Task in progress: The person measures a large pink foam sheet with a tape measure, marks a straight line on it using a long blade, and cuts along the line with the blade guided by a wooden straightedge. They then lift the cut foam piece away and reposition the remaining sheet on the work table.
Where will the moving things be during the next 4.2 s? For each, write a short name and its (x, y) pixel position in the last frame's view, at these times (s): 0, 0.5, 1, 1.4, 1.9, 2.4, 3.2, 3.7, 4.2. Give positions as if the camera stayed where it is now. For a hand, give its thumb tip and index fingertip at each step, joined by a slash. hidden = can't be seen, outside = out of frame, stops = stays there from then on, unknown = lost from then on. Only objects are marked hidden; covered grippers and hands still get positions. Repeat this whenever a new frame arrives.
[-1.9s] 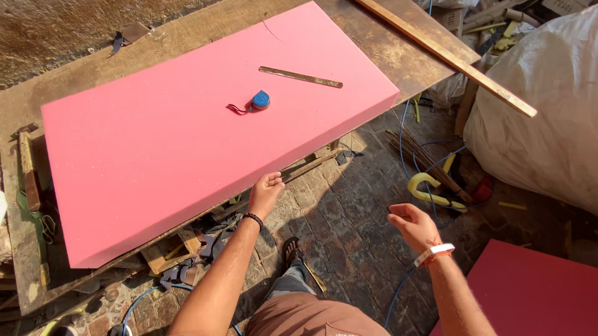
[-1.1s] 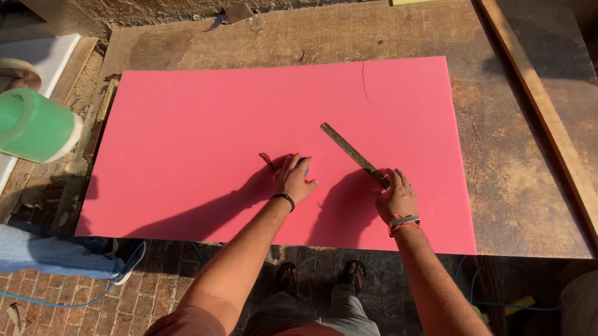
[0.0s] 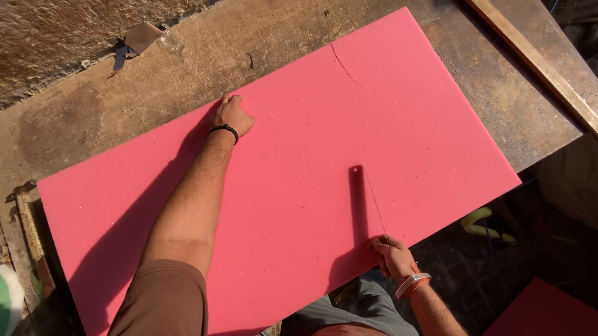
large pink foam sheet: (276, 182) (274, 186) (308, 158) (413, 155) (380, 151) (346, 167) (321, 179) stops
blue tape measure: hidden hidden hidden (266, 319) (408, 291) (418, 264) (438, 212) (315, 229) (325, 222)
long metal blade: (379, 215) (402, 225) (463, 207) outside (304, 63) (340, 155) (456, 172) (525, 101) (502, 170)
left hand: (245, 122)/(236, 98) (241, 105)/(237, 110) (219, 105)/(196, 86) (246, 259)/(249, 260) (397, 264)/(390, 255) (372, 295)/(360, 290) (436, 196)/(407, 180) (312, 222)/(307, 220) (321, 218)/(319, 218)
right hand: (374, 234)/(368, 242) (379, 251)/(370, 249) (425, 221)/(414, 221) (597, 85)/(579, 86) (312, 81)/(306, 80) (359, 164)/(355, 166) (430, 197)/(433, 201) (492, 131)/(499, 132) (484, 182)/(483, 173)

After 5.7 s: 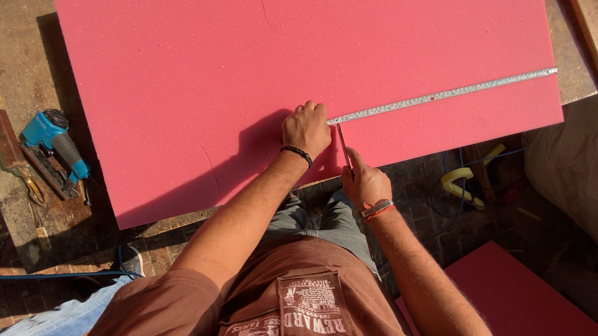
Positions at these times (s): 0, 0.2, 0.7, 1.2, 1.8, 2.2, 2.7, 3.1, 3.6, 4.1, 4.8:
blue tape measure: (320, 124) (321, 124) (321, 126) (324, 126) (326, 19) outside outside outside outside outside outside
long metal blade: (349, 163) (350, 163) (350, 163) (349, 164) (381, 168) (363, 120) (340, 89) (329, 71) (330, 77) (330, 82) (334, 87)
left hand: (322, 126)/(314, 118) (326, 126)/(315, 115) (323, 124)/(317, 117) (325, 124)/(317, 117) (314, 38)/(318, 40) outside outside outside (297, 2)/(292, 2) (297, 2)/(293, 5) (299, 6)/(294, 8)
right hand: (346, 168)/(347, 146) (347, 166)/(349, 145) (348, 166)/(349, 146) (351, 170)/(350, 151) (368, 135)/(374, 113) (348, 89)/(349, 69) (326, 59)/(327, 40) (320, 42)/(320, 21) (321, 43)/(321, 25) (322, 45)/(321, 30) (327, 57)/(325, 43)

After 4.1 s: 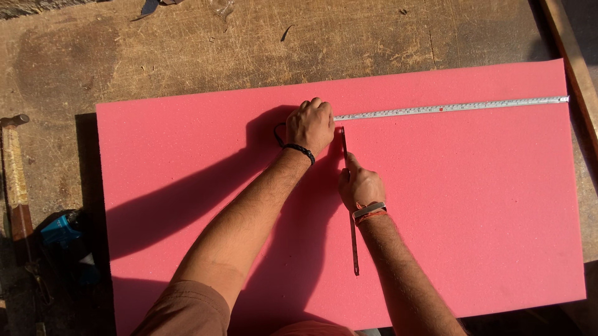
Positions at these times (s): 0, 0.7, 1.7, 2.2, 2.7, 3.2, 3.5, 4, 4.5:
large pink foam sheet: (340, 198) (340, 198) (340, 198) (340, 198) (340, 198) (342, 193) (346, 202) (372, 249) (372, 249)
blue tape measure: (325, 119) (329, 127) (460, 217) (362, 230) (282, 220) (275, 238) stops
long metal blade: (350, 200) (354, 204) (577, 191) (581, 186) (564, 230) (416, 264) (395, 274) (372, 284) (360, 296)
long wooden straightedge: (579, 75) (579, 75) outside outside outside (406, 279) (381, 294) (353, 251) (348, 234)
left hand: (328, 118)/(323, 119) (329, 121)/(324, 122) (398, 183)/(386, 173) (319, 205)/(316, 199) (270, 186)/(269, 179) (169, 192)/(125, 180) (158, 212)/(108, 205) (346, 199)/(337, 167) (334, 180)/(316, 142)
right hand: (347, 164)/(348, 147) (350, 177)/(350, 159) (570, 196)/(580, 191) (553, 197)/(577, 191) (527, 236)/(560, 237) (388, 271)/(415, 268) (371, 280)/(397, 275) (339, 275)/(367, 250) (330, 286)/(352, 253)

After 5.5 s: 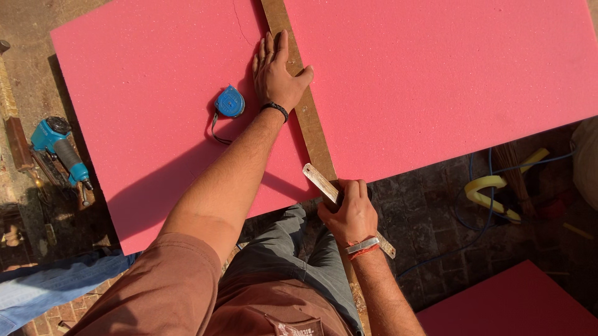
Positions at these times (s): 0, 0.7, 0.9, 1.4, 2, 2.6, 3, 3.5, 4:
long metal blade: (348, 209) (367, 109) (350, 93) (354, 102) outside (307, 46) (322, 107) (344, 197) (363, 178)
long wooden straightedge: (306, 112) (302, 88) (299, 79) (302, 78) (305, 79) (310, 86) (308, 94) (311, 114) (312, 102)
left hand: (310, 68)/(282, 27) (313, 88)/(285, 31) (307, 102)/(285, 27) (315, 105)/(290, 31) (315, 109)/(292, 61) (304, 90)/(294, 37) (313, 110)/(293, 51) (307, 126)/(287, 53) (316, 129)/(295, 56)
right hand: (323, 204)/(339, 184) (343, 109)/(365, 86) (343, 111)/(356, 95) (352, 139)/(349, 133) (301, 21)/outside (319, 74)/(313, 44) (330, 135)/(327, 110) (354, 225)/(351, 199) (373, 231)/(383, 207)

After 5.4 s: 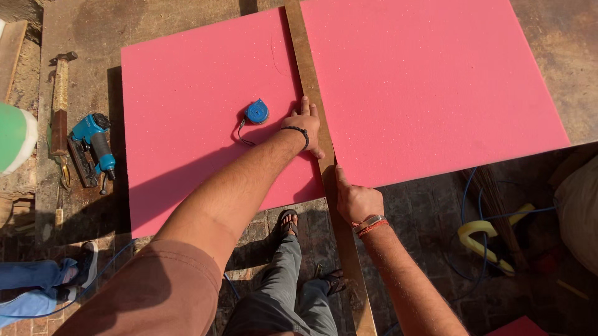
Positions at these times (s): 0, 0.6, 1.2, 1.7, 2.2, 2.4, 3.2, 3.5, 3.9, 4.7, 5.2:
long metal blade: (335, 163) (383, 245) (447, 161) (584, 115) (317, 43) (312, 28) (315, 41) (318, 58) (335, 109) (344, 160) (350, 193)
long wooden straightedge: (320, 135) (328, 142) (390, 121) (476, 84) (492, 98) stops
left hand: (319, 158)/(311, 102) (324, 168)/(310, 130) (297, 187)/(305, 171) (293, 127)/(299, 121) (290, 77)/(283, 53) (290, 80)/(283, 60) (293, 86)/(287, 62) (293, 80)/(286, 57) (298, 79)/(291, 62) (318, 162)/(309, 129) (316, 148)/(307, 116)
right hand: (342, 188)/(339, 166) (384, 298)/(393, 274) (447, 194)/(443, 194) (542, 161)/(541, 164) (337, 68)/(336, 76) (326, 61)/(329, 53) (320, 73)/(321, 52) (323, 83)/(323, 66) (339, 131)/(336, 112) (347, 184)/(345, 163) (356, 227)/(355, 206)

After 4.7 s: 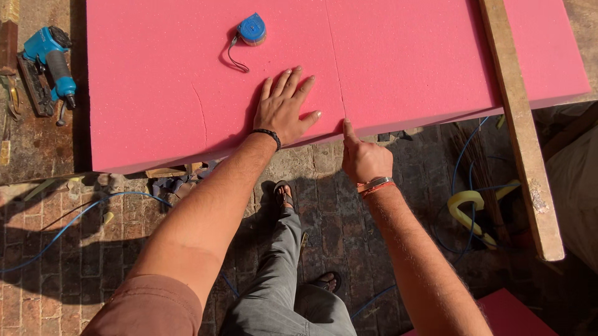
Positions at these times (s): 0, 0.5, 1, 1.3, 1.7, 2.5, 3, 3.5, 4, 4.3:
long metal blade: (345, 115) (348, 152) (360, 203) (387, 138) outside outside outside (341, 87) (333, 82) (341, 149)
left hand: (317, 114)/(310, 75) (316, 98)/(308, 60) (316, 104)/(309, 65) (315, 106)/(309, 76) (318, 46)/(311, 20) (322, 64)/(313, 39) (322, 63)/(313, 40) (319, 57)/(311, 31) (308, 130)/(298, 97) (309, 112)/(297, 79)
right hand: (347, 142)/(346, 118) (351, 192)/(353, 167) (373, 257)/(376, 233) (388, 204)/(412, 175) (337, 31)/outside (328, 19)/outside (328, 12)/outside (344, 108)/(342, 84) (337, 106)/(336, 86) (344, 182)/(345, 156)

